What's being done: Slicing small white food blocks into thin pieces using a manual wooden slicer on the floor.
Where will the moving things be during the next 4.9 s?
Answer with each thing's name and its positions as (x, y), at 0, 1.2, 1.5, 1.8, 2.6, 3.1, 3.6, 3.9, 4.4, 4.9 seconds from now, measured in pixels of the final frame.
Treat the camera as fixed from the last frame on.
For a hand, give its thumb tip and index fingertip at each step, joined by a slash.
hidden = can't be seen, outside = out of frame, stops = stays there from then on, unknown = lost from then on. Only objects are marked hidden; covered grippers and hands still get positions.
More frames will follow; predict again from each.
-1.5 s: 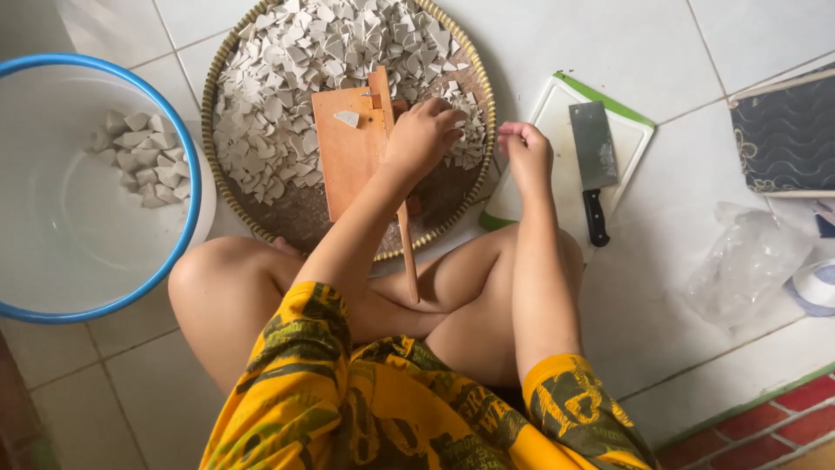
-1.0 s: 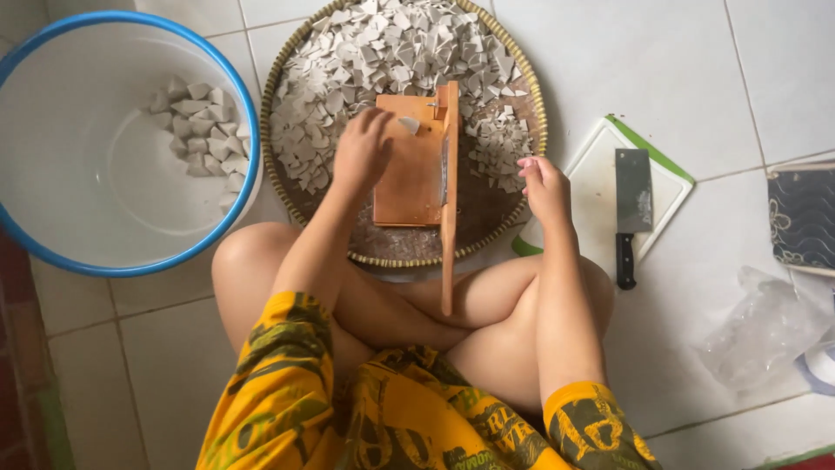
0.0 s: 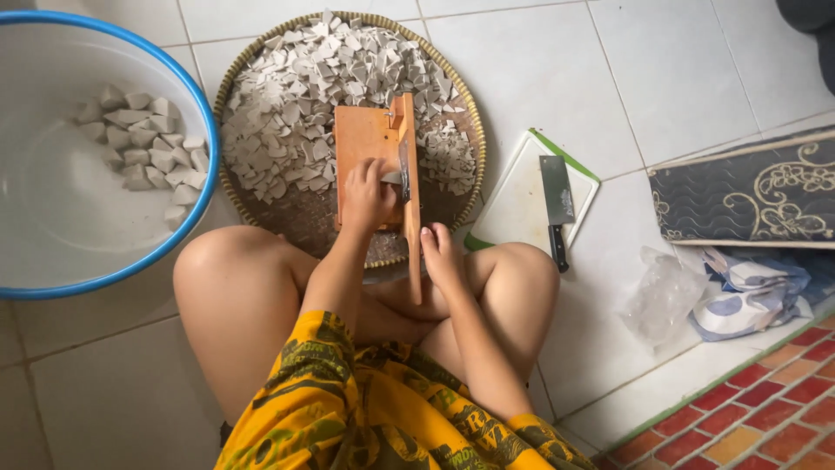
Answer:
wooden slicer with blade lever: (410, 180) (399, 184) (398, 181) (401, 178) (407, 182) (405, 182) (393, 180) (396, 178) (400, 178) (407, 182)
left hand: (385, 189)/(382, 161) (388, 189)/(390, 177) stops
right hand: (425, 227)/(428, 224) (356, 274)/(350, 262) (351, 274)/(349, 254) (360, 273)/(356, 252) (416, 249)/(438, 223) (434, 250)/(440, 228) (397, 255)/(390, 240) (367, 264)/(359, 268) (382, 257)/(376, 260) (412, 254)/(423, 235)

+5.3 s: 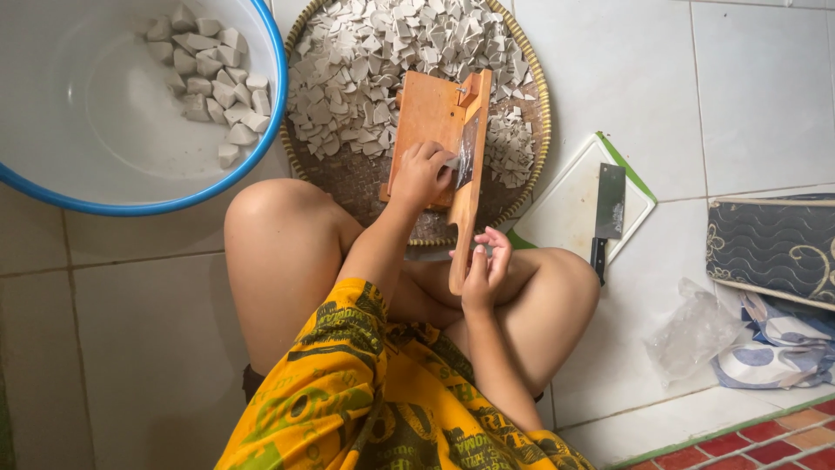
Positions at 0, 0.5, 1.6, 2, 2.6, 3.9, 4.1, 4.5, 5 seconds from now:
right hand: (484, 249)/(492, 230) (442, 248)/(440, 229) (463, 243)/(480, 222) (482, 244)/(494, 224) (431, 254)/(421, 248) (476, 238)/(488, 220) (484, 242)/(495, 222) (462, 246)/(465, 223) (433, 239)/(435, 219)

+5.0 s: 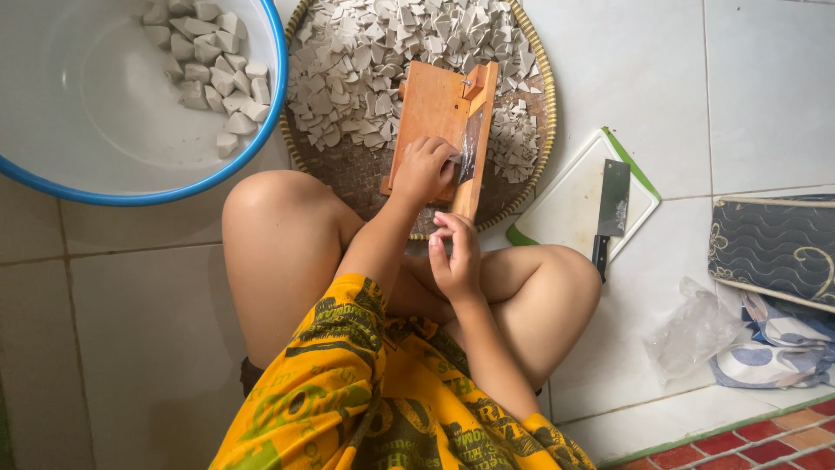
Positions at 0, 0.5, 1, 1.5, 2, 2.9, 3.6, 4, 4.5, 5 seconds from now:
right hand: (438, 236)/(440, 215) (471, 234)/(484, 217) (489, 238)/(502, 218) (480, 241)/(483, 218) (428, 227)/(430, 203) (481, 243)/(503, 224) (468, 247)/(478, 221) (446, 223)/(445, 211) (473, 234)/(476, 222) (465, 229)/(479, 213)

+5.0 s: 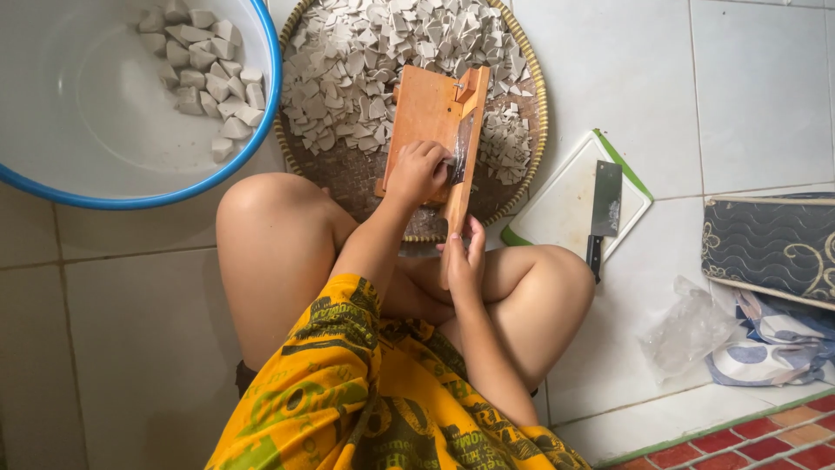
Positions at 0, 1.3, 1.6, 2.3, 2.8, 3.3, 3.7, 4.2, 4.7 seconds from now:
right hand: (457, 232)/(471, 215) (440, 231)/(460, 198) (433, 233)/(438, 214) (436, 233)/(436, 216) (469, 231)/(488, 210) (476, 228)/(489, 205) (442, 232)/(445, 209) (423, 234)/(413, 239) (463, 235)/(471, 224)

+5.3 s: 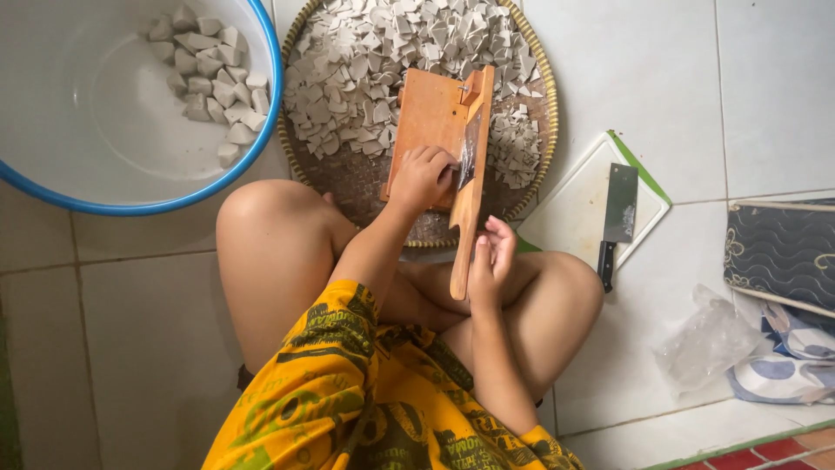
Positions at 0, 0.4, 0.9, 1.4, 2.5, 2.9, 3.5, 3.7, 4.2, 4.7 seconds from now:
right hand: (486, 238)/(495, 219) (420, 249)/(416, 234) (415, 252)/(408, 246) (463, 246)/(459, 233) (468, 245)/(491, 215) (462, 240)/(485, 210) (420, 250)/(418, 230) (415, 250)/(413, 234) (454, 238)/(480, 216) (483, 246)/(502, 223)

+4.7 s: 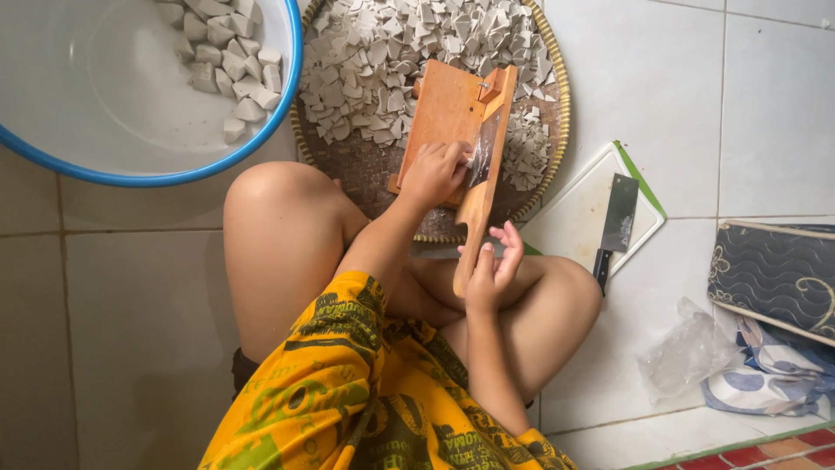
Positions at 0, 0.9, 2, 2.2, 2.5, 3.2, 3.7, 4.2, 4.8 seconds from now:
right hand: (492, 246)/(512, 225) (445, 247)/(447, 227) (466, 237)/(484, 217) (477, 241)/(492, 221) (490, 246)/(506, 223) (459, 250)/(461, 231) (458, 249)/(457, 232) (456, 247)/(451, 234) (457, 247)/(451, 238)

